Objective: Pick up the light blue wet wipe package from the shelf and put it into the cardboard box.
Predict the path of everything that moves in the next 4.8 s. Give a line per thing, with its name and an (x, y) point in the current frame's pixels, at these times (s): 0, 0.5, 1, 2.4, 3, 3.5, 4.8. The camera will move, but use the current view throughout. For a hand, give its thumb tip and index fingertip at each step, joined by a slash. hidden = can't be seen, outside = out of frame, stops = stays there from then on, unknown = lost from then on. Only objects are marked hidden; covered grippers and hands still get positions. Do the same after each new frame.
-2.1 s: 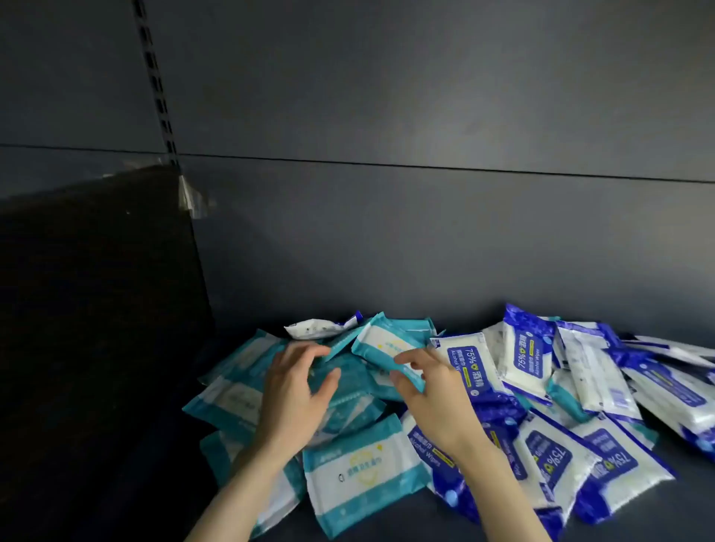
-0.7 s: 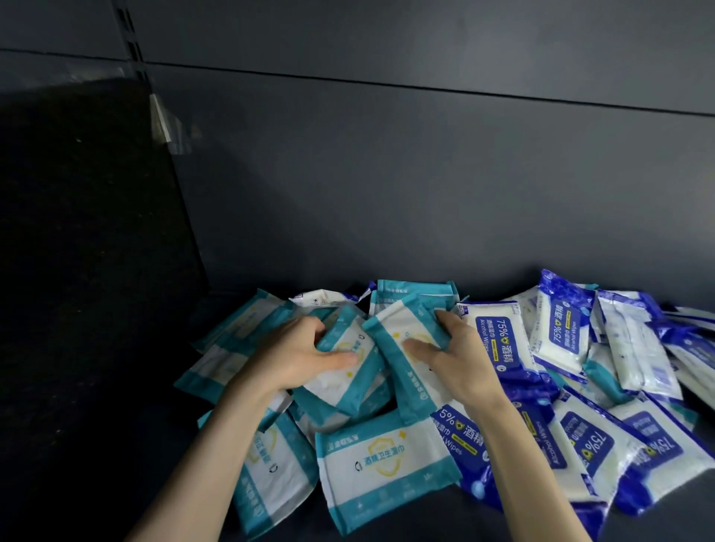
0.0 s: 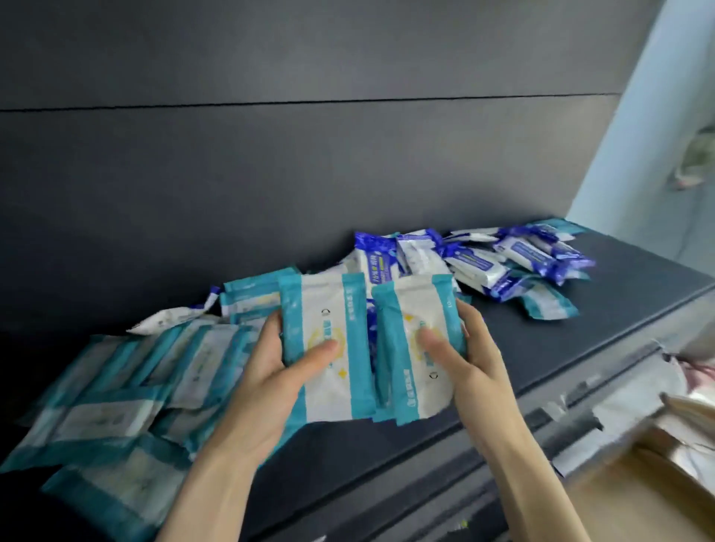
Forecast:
light blue wet wipe pack: (326, 346) outside outside outside outside stops
light blue wet wipe packs: (418, 346) outside outside outside outside stops
left hand: (336, 342)/(327, 299) outside outside outside outside outside outside
right hand: (420, 331)/(426, 297) outside outside outside outside outside outside

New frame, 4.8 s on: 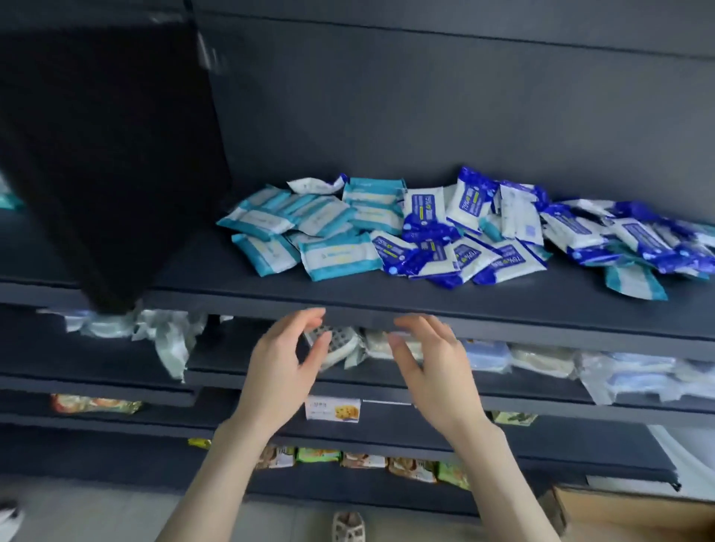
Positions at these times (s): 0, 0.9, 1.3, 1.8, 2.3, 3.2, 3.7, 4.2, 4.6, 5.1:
light blue wet wipe packs: (266, 253) (252, 242) (232, 219) (261, 215) (245, 191) (473, 397) outside outside outside outside
light blue wet wipe packs: (340, 255) (316, 233) (311, 212) (309, 218) (310, 194) (553, 454) outside outside outside outside
left hand: (327, 335)/(325, 310) (264, 253)/(235, 217) (245, 237)/(244, 216) (272, 217)/(259, 198) (260, 198)/(247, 188) (488, 402)/(489, 380) outside outside outside outside
right hand: (392, 330)/(393, 316) (306, 232)/(325, 228) (315, 193)/(328, 206) (311, 203)/(327, 213) (313, 184)/(338, 170) (580, 430)/(574, 429) outside outside outside outside

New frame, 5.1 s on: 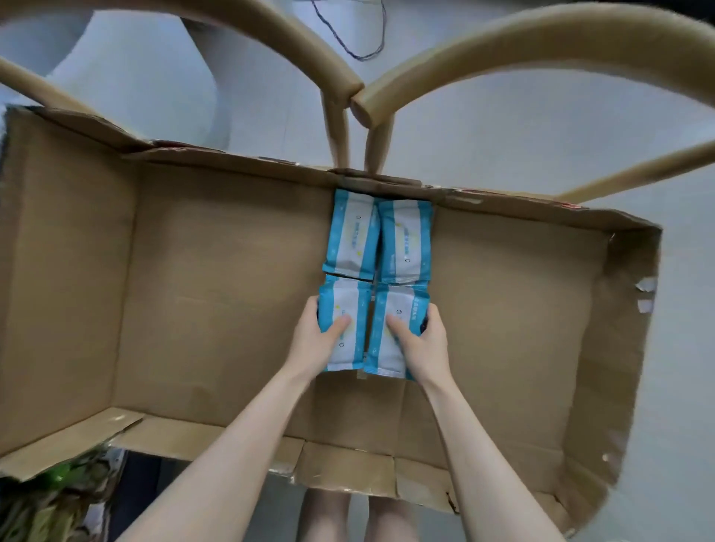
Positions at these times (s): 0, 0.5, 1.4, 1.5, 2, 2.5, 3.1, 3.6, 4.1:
left hand: (347, 313)/(339, 298) (346, 307)/(326, 289) outside unknown
right hand: (389, 313)/(402, 302) (385, 311)/(425, 289) outside unknown

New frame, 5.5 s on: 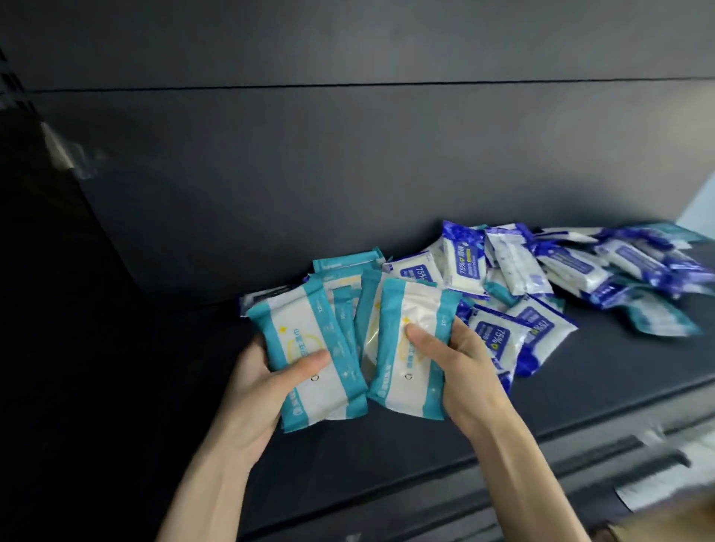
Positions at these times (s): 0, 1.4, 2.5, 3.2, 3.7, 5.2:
light blue wet wipe packs: (311, 355) outside outside outside stops
light blue wet wipe packs: (411, 346) outside outside outside stops
left hand: (327, 359)/(319, 325) outside outside outside outside (401, 366)/(378, 343)
right hand: (409, 330)/(402, 311) outside outside outside outside (416, 295)/(436, 269)

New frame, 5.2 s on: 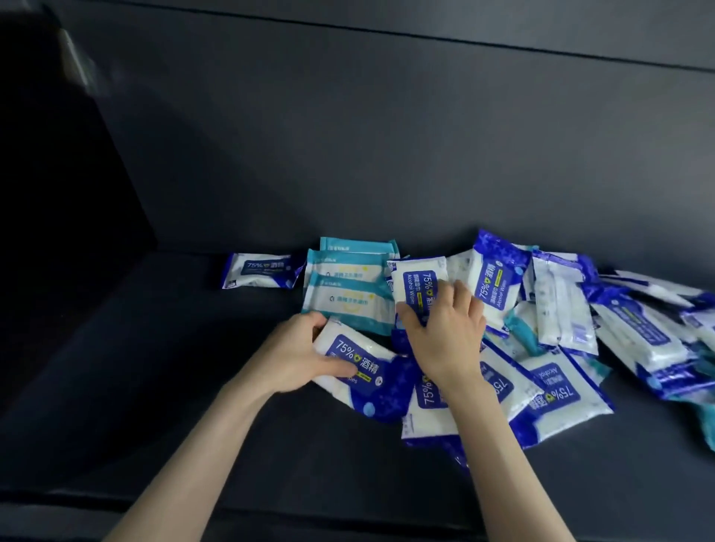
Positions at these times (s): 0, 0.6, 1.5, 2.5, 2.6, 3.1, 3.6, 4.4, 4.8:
dark blue alcohol wipe pack: (361, 368) (318, 295) (306, 308) outside outside hidden hidden outside outside
dark blue alcohol wipe packs: (421, 293) (400, 275) (382, 282) outside outside hidden hidden outside outside
dark blue alcohol wipe pack: (263, 270) (263, 270) (273, 295) outside outside hidden hidden hidden hidden
left hand: (355, 374)/(341, 340) (312, 292)/(298, 266) (300, 298)/(264, 279) outside outside unknown
right hand: (402, 300)/(438, 277) (386, 276)/(412, 257) (366, 291)/(388, 252) outside outside unknown

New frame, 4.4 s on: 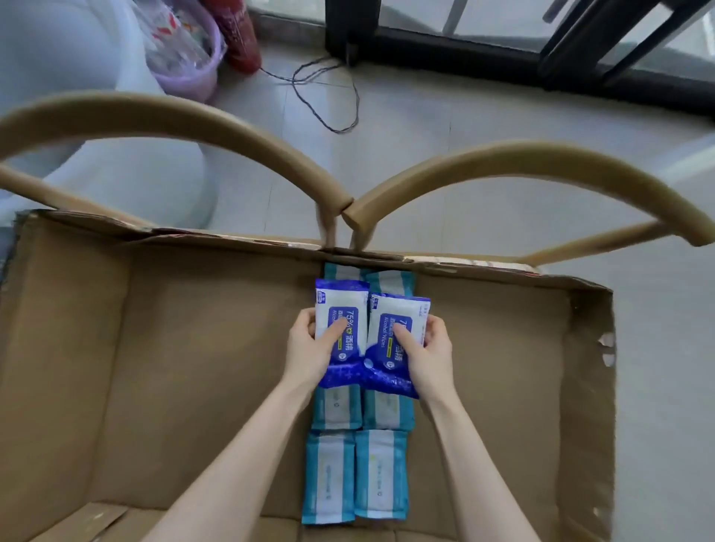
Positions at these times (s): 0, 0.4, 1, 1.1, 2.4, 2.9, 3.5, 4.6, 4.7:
dark blue alcohol wipe pack: (341, 333) (346, 307) (347, 308) (354, 310) (354, 310) hidden hidden hidden hidden
dark blue alcohol wipe packs: (394, 342) (393, 310) (393, 311) (392, 311) (392, 311) hidden hidden hidden hidden
left hand: (346, 317)/(334, 312) (348, 293)/(325, 277) (341, 310)/(330, 293) (333, 331)/(328, 314) unknown
right hand: (396, 324)/(409, 314) (393, 294)/(413, 283) (395, 316)/(408, 296) (398, 332)/(406, 312) unknown

